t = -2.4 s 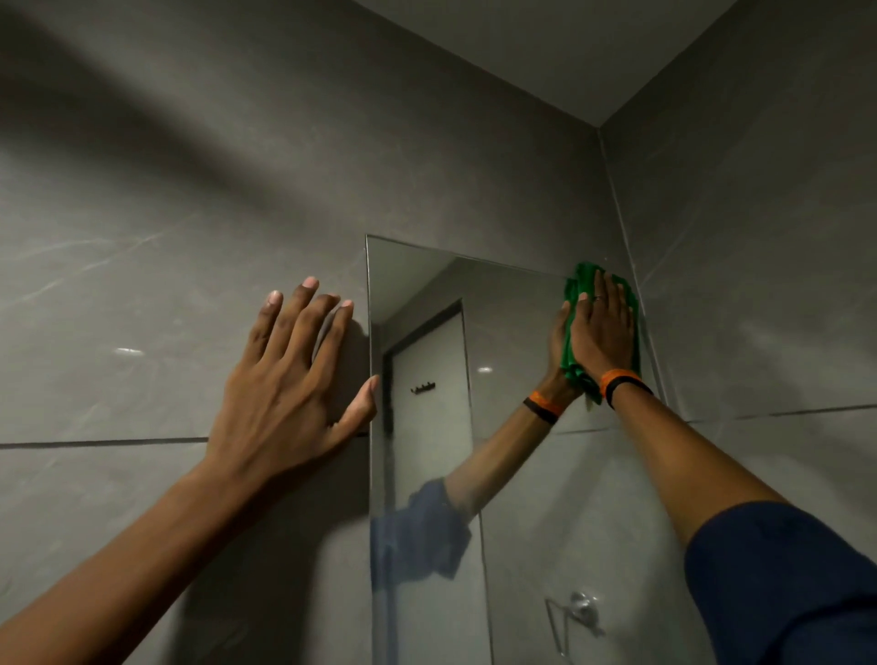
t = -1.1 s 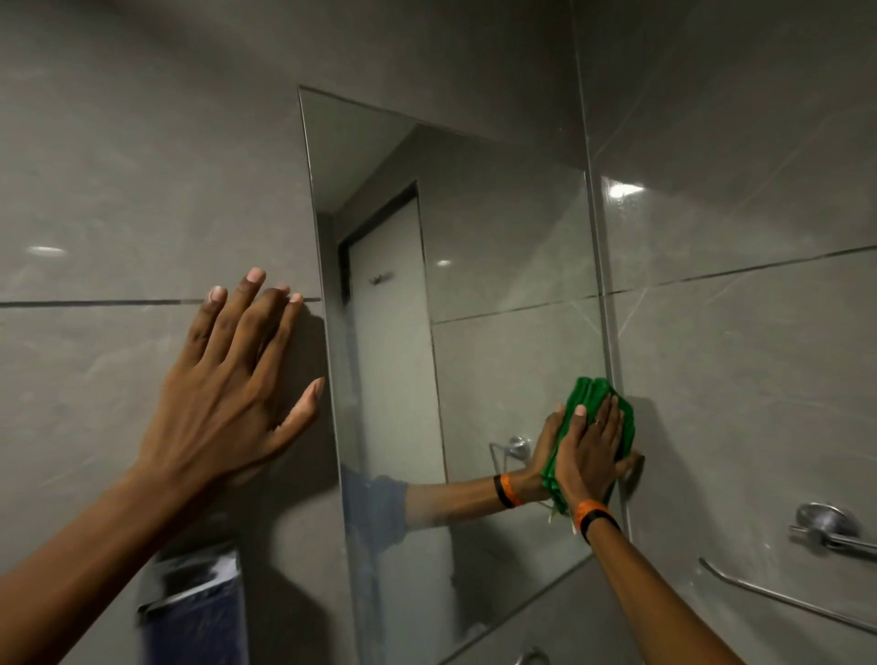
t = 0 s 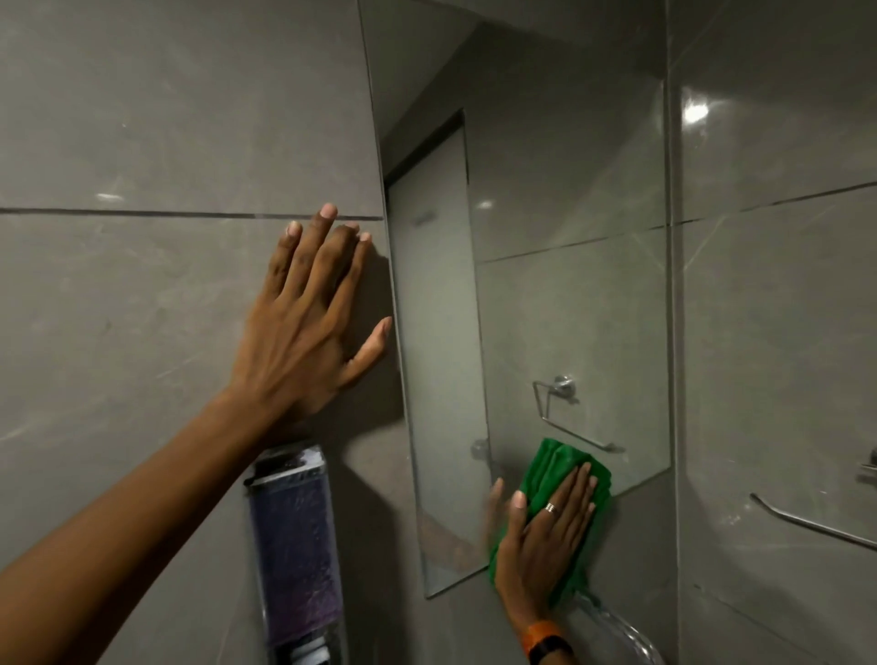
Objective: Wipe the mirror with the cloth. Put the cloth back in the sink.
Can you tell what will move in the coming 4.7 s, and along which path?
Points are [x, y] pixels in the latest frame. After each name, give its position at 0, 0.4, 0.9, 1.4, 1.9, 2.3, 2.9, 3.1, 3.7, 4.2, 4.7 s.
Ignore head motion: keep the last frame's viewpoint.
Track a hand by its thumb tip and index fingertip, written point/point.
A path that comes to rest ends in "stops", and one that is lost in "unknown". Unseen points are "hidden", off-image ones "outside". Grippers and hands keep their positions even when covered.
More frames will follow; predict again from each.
green cloth: [552, 518] [491, 539] [459, 496] [468, 439] [428, 151] [412, 56] outside outside [87, 223] outside outside
left hand: [385, 310]/[351, 226] [388, 310]/[351, 223] [387, 309]/[348, 225] [381, 305]/[348, 226] [357, 244]/[318, 168] [298, 183]/[248, 101] [273, 170]/[202, 60] [173, 116]/outside outside outside outside
right hand: [526, 489]/[579, 473] [465, 500]/[515, 479] [455, 482]/[486, 429] [460, 420]/[490, 383] [407, 98]/[444, 56] [386, 34]/outside outside outside [31, 226]/[54, 161] outside outside

